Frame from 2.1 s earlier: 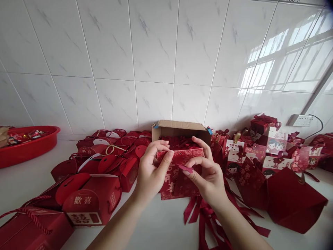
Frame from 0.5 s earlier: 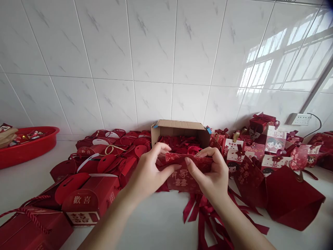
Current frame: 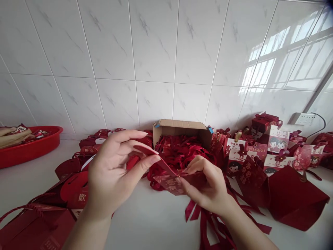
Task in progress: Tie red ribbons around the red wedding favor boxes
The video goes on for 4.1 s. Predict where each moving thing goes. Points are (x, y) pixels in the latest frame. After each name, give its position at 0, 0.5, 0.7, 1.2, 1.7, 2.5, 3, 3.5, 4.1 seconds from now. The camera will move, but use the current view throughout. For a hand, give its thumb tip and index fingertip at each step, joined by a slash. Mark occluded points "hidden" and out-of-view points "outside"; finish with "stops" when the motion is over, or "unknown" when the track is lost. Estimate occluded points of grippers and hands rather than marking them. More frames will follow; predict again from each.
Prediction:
flat red patterned favor box with strap handle: (176, 181) (186, 175) (186, 173) (189, 172) (187, 176) (194, 172) (184, 163) (187, 168) (183, 182)
left hand: (155, 155)/(145, 133) (168, 167)/(167, 159) (180, 166)/(182, 159) (182, 170)/(191, 169) (179, 184)/(190, 167) (190, 186)/(196, 183) (176, 166)/(187, 171) (175, 166)/(186, 169) (174, 170)/(183, 175)
right hand: (183, 179)/(191, 179) (188, 187)/(193, 192) (189, 185)/(194, 190) (192, 183)/(196, 187) (196, 181)/(205, 185) (204, 187)/(216, 197) (194, 175)/(205, 183) (197, 174)/(208, 181) (188, 177)/(181, 160)

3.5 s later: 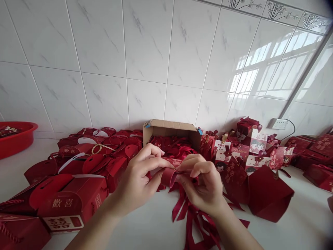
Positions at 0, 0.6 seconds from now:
flat red patterned favor box with strap handle: (174, 169) (170, 183)
left hand: (162, 167)/(173, 170) (161, 172)/(170, 176)
right hand: (183, 175)/(193, 181) (175, 178)/(169, 161)

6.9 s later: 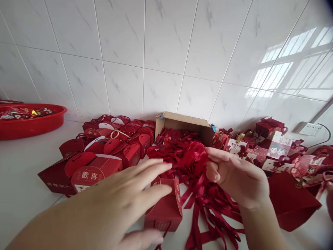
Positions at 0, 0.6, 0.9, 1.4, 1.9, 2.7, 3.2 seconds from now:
red satin ribbon: (200, 154) (200, 174) (190, 170) (185, 176) (182, 161) (195, 167) (198, 161)
left hand: (156, 229)/(174, 192) (180, 165)/(189, 168) (161, 147)/(167, 138) (145, 141)/(149, 124) (136, 137)/(139, 117) (146, 143)/(152, 122) (157, 151)/(152, 150)
right hand: (232, 159)/(210, 150) (219, 170)/(214, 166) (216, 178)/(209, 174) (226, 205)/(239, 213) (226, 174)/(228, 184) (258, 182)/(245, 179) (252, 176)/(240, 168)

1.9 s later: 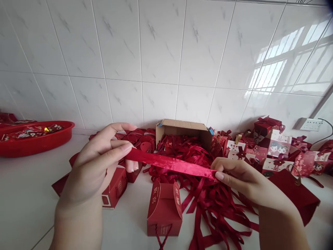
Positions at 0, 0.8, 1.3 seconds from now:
red satin ribbon: (173, 165) (184, 170) (189, 164)
left hand: (132, 147)/(135, 131) (140, 151)/(145, 134) (153, 158)/(149, 157)
right hand: (214, 174)/(219, 184) (242, 180)/(233, 178) (238, 175)/(229, 169)

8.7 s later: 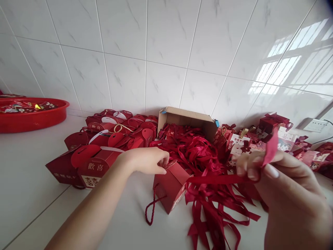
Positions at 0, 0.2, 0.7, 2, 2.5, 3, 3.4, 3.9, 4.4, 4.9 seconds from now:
red satin ribbon: (213, 180) (223, 183) (177, 168) (179, 170) (181, 174) (173, 170) (174, 169) (176, 169) (176, 168) (173, 168)
red favor box with rope handle: (171, 186) (172, 188) (173, 188) (176, 192) (176, 192) (173, 186) stops
left hand: (164, 173)/(163, 170) (167, 172)/(166, 169) (164, 167)/(170, 158) (166, 155)/(161, 158) (151, 127)/(145, 130) (157, 126)/(154, 131) (144, 117)/(136, 126) (139, 111)/(130, 121) (144, 109)/(143, 115) (157, 117)/(158, 112)
right hand: (265, 162)/(263, 165) (305, 177)/(290, 170) (186, 161)/(188, 171) (186, 161)/(188, 167) (196, 192)/(196, 190) (194, 182)/(190, 183) (217, 171)/(214, 173) (224, 169)/(233, 174) (235, 144)/(220, 145) (207, 140)/(201, 133)

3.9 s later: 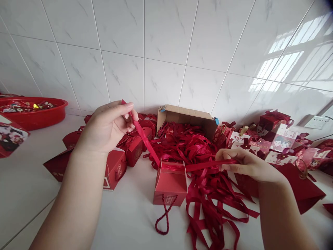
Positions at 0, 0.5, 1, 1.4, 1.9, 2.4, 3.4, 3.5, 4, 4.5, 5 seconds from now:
left hand: (135, 108)/(125, 118) (139, 106)/(138, 113) (153, 114)/(154, 109) (155, 116)/(158, 109) (162, 123)/(166, 110) (167, 123)/(158, 115) (163, 120)/(164, 107) (164, 121)/(165, 109) (166, 122)/(168, 110) (166, 122)/(166, 108) (163, 121)/(163, 106)
right hand: (223, 166)/(232, 172) (234, 141)/(218, 142) (205, 137)/(199, 131) (202, 136)/(199, 129) (201, 138)/(198, 132) (201, 137)/(197, 128) (211, 134)/(208, 125) (210, 134)/(207, 125) (207, 136)/(204, 125) (209, 135)/(206, 124) (214, 135)/(212, 123)

